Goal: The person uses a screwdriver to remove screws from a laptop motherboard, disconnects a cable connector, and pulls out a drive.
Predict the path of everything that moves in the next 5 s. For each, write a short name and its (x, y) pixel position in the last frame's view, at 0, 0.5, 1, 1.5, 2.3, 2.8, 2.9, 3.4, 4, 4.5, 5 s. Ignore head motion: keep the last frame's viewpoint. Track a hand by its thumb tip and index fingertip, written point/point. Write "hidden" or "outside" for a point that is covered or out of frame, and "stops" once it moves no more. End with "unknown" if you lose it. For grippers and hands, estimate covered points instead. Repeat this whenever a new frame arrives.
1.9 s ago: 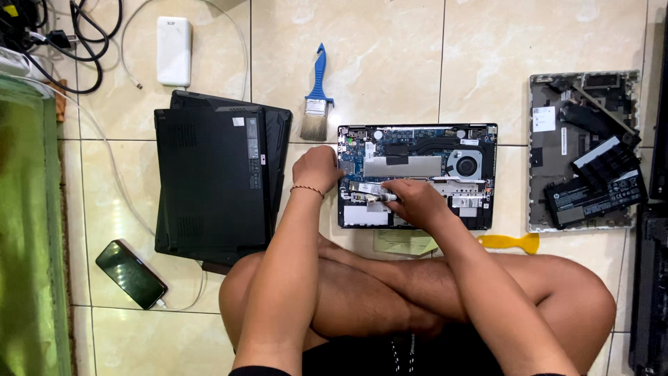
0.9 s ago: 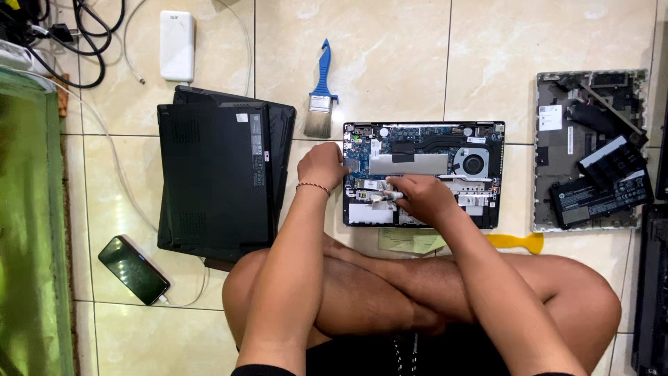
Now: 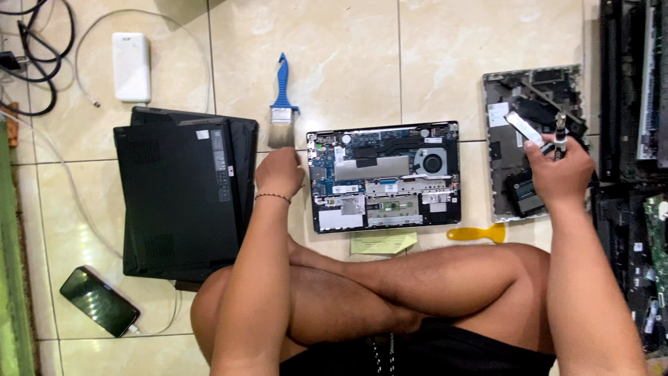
precision screwdriver: (561, 136) (531, 152) (425, 143) (440, 150) (459, 155) (430, 164) (427, 166) (413, 169) (436, 166) (441, 176) (454, 153)
M.2 SSD drive: (525, 129) (509, 143) stops
left hand: (296, 169)/(298, 166) (288, 176)/(289, 185) (317, 163)/(312, 134) (328, 158)/(324, 136) (392, 182)/(390, 186) (388, 187)/(393, 183) (390, 185)/(396, 181) (384, 184)/(386, 170) (383, 188)/(383, 175) (391, 195)/(395, 179) (401, 206)/(404, 192)
right hand: (531, 143)/(541, 138) (501, 154)/(525, 153) (431, 158)/(433, 151) (437, 159)/(437, 155) (453, 162)/(448, 156) (426, 177)/(422, 172) (421, 181)/(417, 174) (415, 183)/(415, 178) (428, 185)/(437, 181) (439, 198)/(435, 188) (455, 164)/(454, 150)

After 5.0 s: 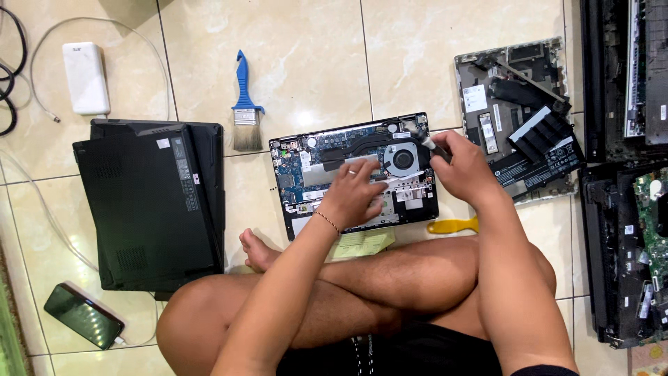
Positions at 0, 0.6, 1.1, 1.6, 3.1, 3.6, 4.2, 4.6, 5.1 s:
precision screwdriver: (431, 145) (432, 132) (387, 177) (396, 167) (339, 126) (324, 131) (320, 134) hidden hidden
left hand: (380, 203)/(383, 189) (316, 218)/(313, 183) (318, 194)/(318, 156) (318, 189)/(319, 169) (314, 184)/(319, 150) (304, 174)/(297, 139) (285, 170)/(280, 150) (288, 163)/(287, 156) (293, 164)/(306, 154)
right hand: (432, 156)/(431, 142) (432, 142)/(441, 129) (383, 178)/(391, 175) (401, 166)/(409, 163) (337, 123)/(343, 121) (317, 134)/(320, 132) (315, 134)/(327, 125) (312, 130)/(304, 115) (315, 127)/(310, 116)

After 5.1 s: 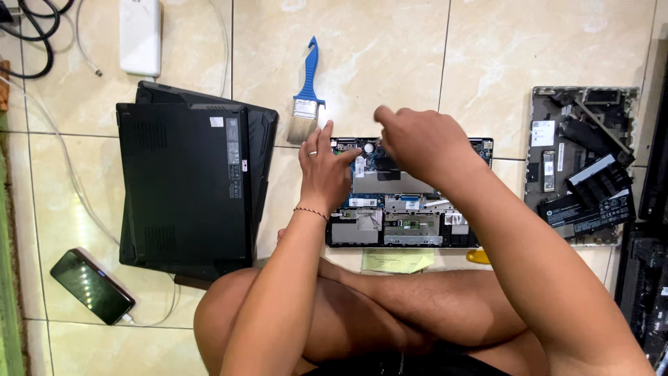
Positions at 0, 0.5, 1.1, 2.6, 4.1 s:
left hand: (345, 164)/(359, 156) (348, 167)/(361, 151) (361, 155)/(362, 151) (361, 157)/(362, 158) (370, 155)/(375, 148)
right hand: (394, 135)/(388, 121) (393, 133)/(391, 119) (383, 136)/(386, 112) (392, 135)/(391, 121) (421, 144)/(425, 142)

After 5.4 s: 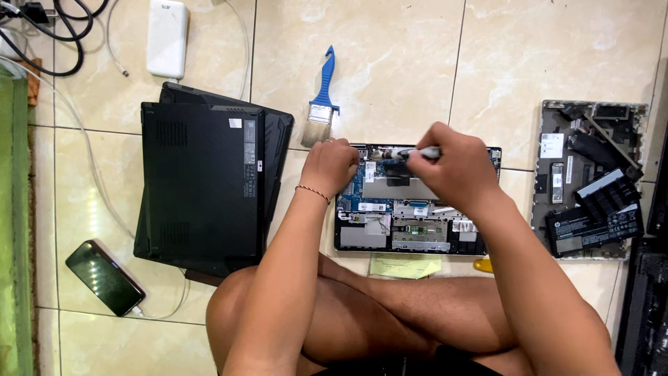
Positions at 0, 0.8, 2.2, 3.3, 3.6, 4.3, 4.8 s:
precision screwdriver: (420, 153) (375, 153) stops
right hand: (417, 153)/(421, 150) (373, 163)/(375, 159) (373, 158)/(374, 155) (372, 157)/(373, 156) (372, 156)/(372, 157) (374, 163)/(373, 163) (373, 163)/(372, 160)

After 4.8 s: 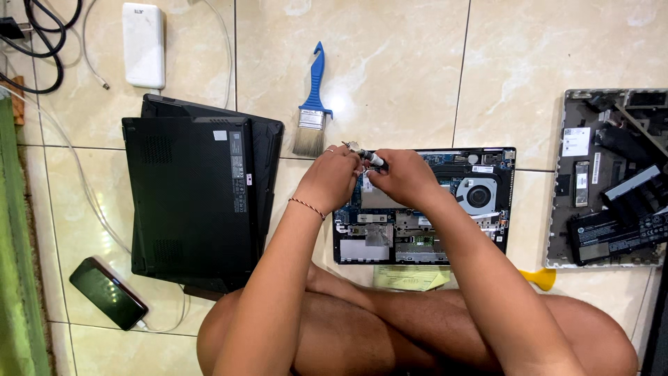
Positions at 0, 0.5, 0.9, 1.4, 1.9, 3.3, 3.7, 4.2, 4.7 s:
precision screwdriver: (369, 157) (369, 161) (365, 159) (360, 166) (358, 166) (363, 165) (407, 124) (415, 116) (427, 119)
left hand: (358, 172)/(356, 173) (352, 172)/(349, 171) (351, 176)/(349, 174) (352, 177)/(345, 178) (353, 179)/(341, 178) (353, 178)/(348, 179) (358, 172)/(359, 168) (355, 181)/(357, 180) (347, 185)/(351, 178)
right hand: (372, 170)/(371, 167) (369, 170)/(367, 167) (368, 167)/(368, 163) (367, 176)/(366, 173) (367, 173)/(368, 174) (367, 171)/(367, 164) (402, 136)/(410, 127) (418, 123)/(423, 113) (367, 177)/(367, 174)

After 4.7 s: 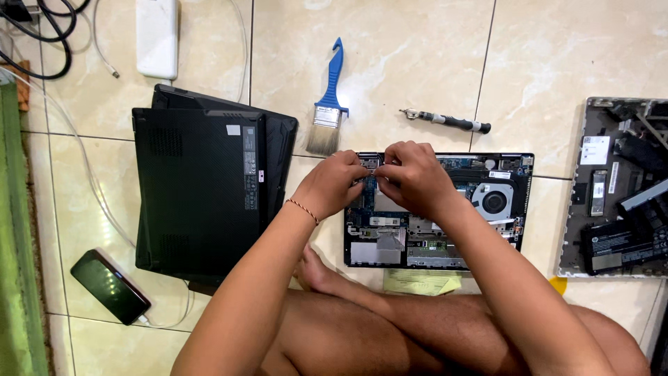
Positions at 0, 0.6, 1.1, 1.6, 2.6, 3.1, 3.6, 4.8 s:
left hand: (360, 185)/(364, 178) (362, 187)/(360, 187) (369, 173)/(364, 175) (368, 171)/(367, 170) (371, 159)/(372, 160) (372, 160)/(375, 157) stops
right hand: (381, 177)/(380, 174) (382, 187)/(378, 181) (378, 175)/(382, 173) (375, 172)/(380, 170) (379, 164)/(380, 159) (384, 156)/(382, 159) (389, 151)/(386, 156) (389, 154)/(385, 152)

